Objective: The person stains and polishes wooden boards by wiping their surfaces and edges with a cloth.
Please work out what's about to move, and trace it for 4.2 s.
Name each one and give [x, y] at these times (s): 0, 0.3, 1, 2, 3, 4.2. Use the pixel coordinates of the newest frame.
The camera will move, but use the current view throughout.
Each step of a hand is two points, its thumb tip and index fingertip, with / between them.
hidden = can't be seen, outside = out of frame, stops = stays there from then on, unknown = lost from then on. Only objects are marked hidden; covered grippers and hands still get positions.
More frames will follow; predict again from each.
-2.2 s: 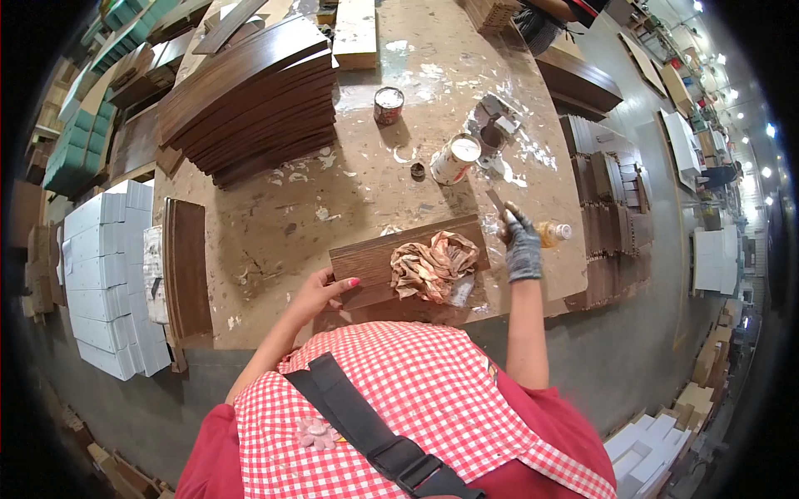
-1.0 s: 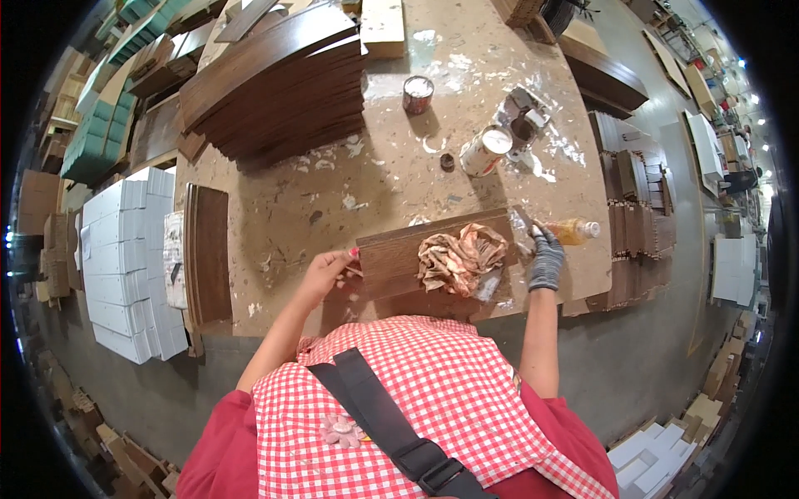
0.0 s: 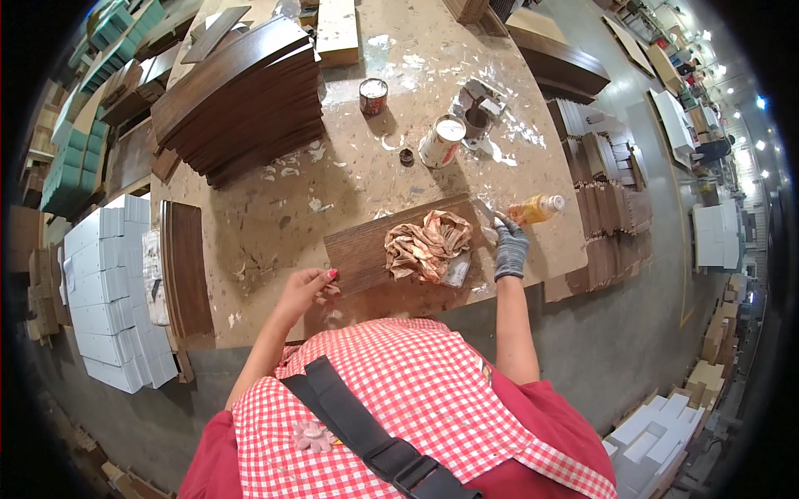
stained crumpled cloth: [427, 247] [427, 247] [427, 247] [473, 228] [473, 217] [432, 217]
small scraper knife: [489, 216] [501, 158] [485, 131] [485, 146] stops
left hand: [329, 273]/[336, 281] [326, 266]/[332, 277] [328, 265]/[333, 273] [341, 266]/[339, 263] [340, 267]/[337, 263] [353, 262]/[349, 259]
right hand: [496, 223]/[496, 215] [506, 168]/[507, 161] [477, 144]/[482, 129] [472, 207]/[467, 213] [475, 197]/[469, 210] [417, 226]/[434, 197]

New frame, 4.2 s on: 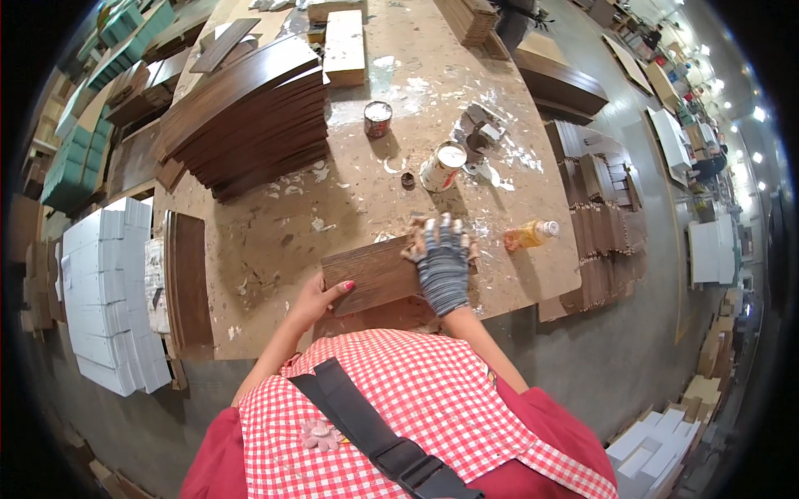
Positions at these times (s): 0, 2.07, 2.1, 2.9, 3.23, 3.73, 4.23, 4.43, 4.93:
stained crumpled cloth: [427, 240] [405, 212] [408, 203] [414, 243] [514, 206] [547, 211] [538, 216] [540, 216] [559, 237]
plastic bottle of amber liquid: [529, 235] [529, 235] [529, 235] [529, 235] [525, 235] [520, 236] [516, 236] [518, 236] [540, 215]
left hand: [351, 283]/[346, 280] [350, 279]/[345, 268] [349, 279]/[344, 269] [340, 273]/[345, 270] stops
right hand: [413, 248]/[429, 220] [401, 211]/[401, 201] [407, 201]/[408, 192] [410, 254]/[409, 234] [512, 214]/[515, 199] [541, 215]/[550, 198] [533, 216]/[541, 205] [535, 216]/[543, 207] [570, 224]/[566, 223]

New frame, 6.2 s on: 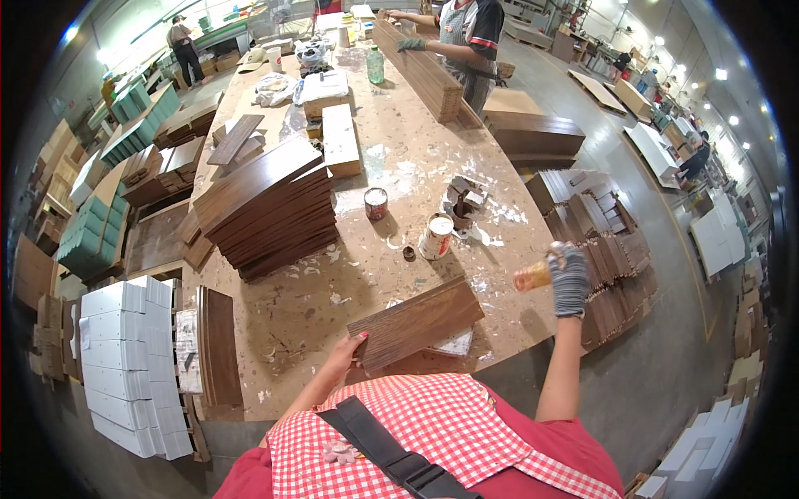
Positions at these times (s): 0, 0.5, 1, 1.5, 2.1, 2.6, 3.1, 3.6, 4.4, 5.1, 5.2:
stained crumpled cloth: [558, 257] [534, 268] [439, 284] [426, 292] [440, 288] [448, 282] [454, 286] [457, 283] [401, 316] [417, 306] [454, 291]
plastic bottle of amber liquid: [536, 274] [519, 289] [527, 284] stops
right hand: [555, 256]/[560, 248] [531, 272]/[532, 259] [439, 297]/[431, 283] [420, 305]/[424, 283] [435, 301]/[434, 282] [437, 295]/[440, 277] [447, 298]/[450, 279] [454, 295]/[454, 279] [394, 334]/[387, 314] [412, 328]/[406, 308] [439, 308]/[443, 288]

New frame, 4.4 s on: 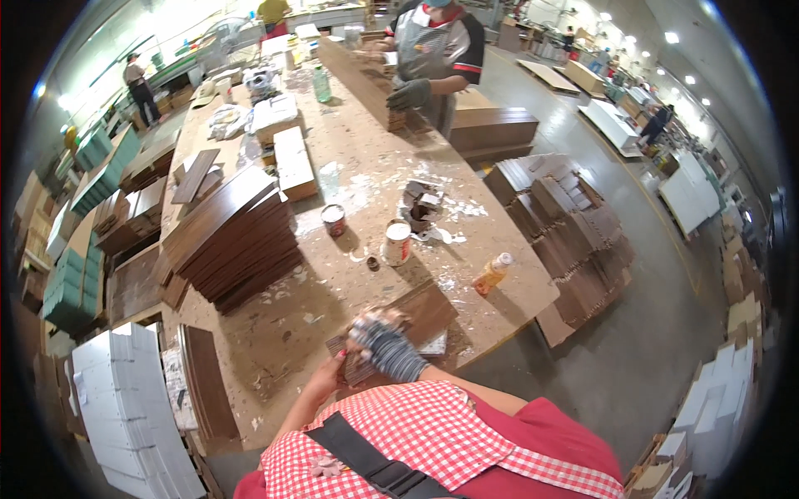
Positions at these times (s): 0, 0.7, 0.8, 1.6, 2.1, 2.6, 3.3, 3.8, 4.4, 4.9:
small stack of brown wooden boards: [402, 324] [384, 336] [388, 334] [392, 331] [389, 337] stops
stained crumpled cloth: [372, 326] [386, 314] [419, 293] [387, 312] [418, 294] [426, 292] [389, 318] [436, 279] [410, 297] [403, 304]
right hand: [369, 344]/[358, 326] [384, 335]/[375, 317] [408, 312]/[408, 292] [382, 326]/[380, 310] [400, 310]/[397, 296] [414, 305]/[412, 291] [388, 329]/[385, 317] [438, 283]/[437, 272] [403, 309]/[399, 299] [389, 316]/[384, 308]

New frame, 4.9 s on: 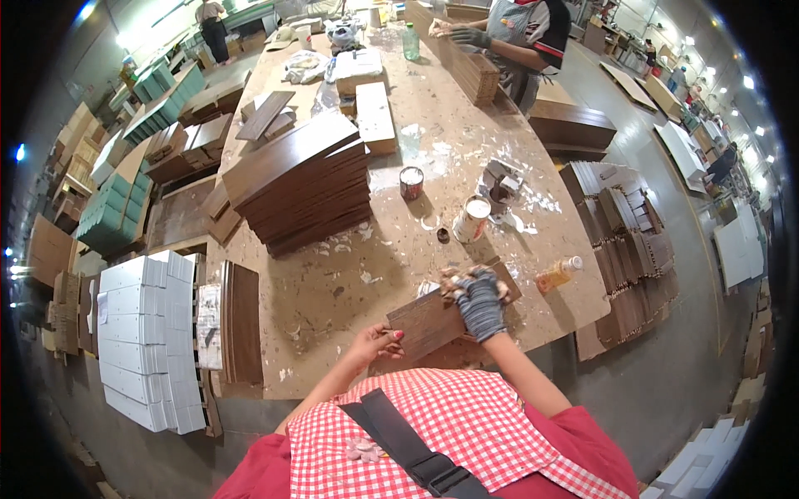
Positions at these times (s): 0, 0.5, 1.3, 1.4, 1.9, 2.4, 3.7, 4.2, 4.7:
small stack of brown wooden boards: [446, 314] [447, 307] [455, 300] [456, 303] [442, 313] [440, 313] [452, 305] [444, 304] [445, 309]
stained crumpled cloth: [467, 283] [444, 287] [427, 324] [435, 307] [457, 294] [491, 293] [523, 294] stops
left hand: [397, 333]/[397, 332] [392, 333]/[398, 334] [385, 324]/[391, 333] [389, 329]/[394, 335] [386, 331]/[390, 331] [388, 332]/[391, 335] [403, 328]/[403, 321] [388, 340]/[395, 311] [391, 335]/[411, 310]
right hand: [451, 292]/[447, 283] [434, 298]/[430, 288] [422, 339]/[416, 333] [427, 322]/[423, 317] [442, 309]/[438, 300] [471, 300]/[469, 291] [523, 282]/[522, 278] [526, 285]/[522, 281] [523, 289]/[521, 284]

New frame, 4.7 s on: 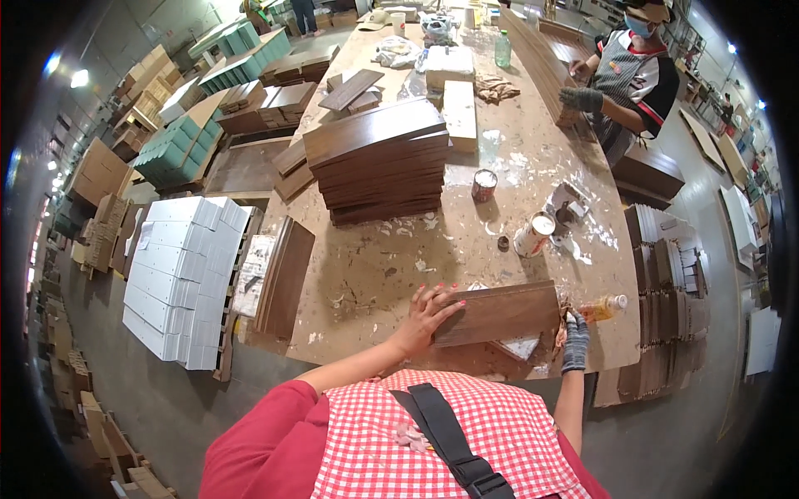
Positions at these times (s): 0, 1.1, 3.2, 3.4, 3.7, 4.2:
stained crumpled cloth: [566, 328] [494, 333] [492, 329] [473, 340] [502, 336] [588, 331]
left hand: [434, 325]/[460, 306] [448, 306]/[452, 318] [433, 321]/[438, 337] [456, 318]/[463, 334] [448, 307]/[449, 333] [424, 307]/[426, 296]
right hand: [568, 317]/[568, 311] [489, 335]/[490, 324] [489, 342]/[489, 328] [472, 335]/[468, 332] [501, 341]/[501, 332] [592, 330]/[597, 320]

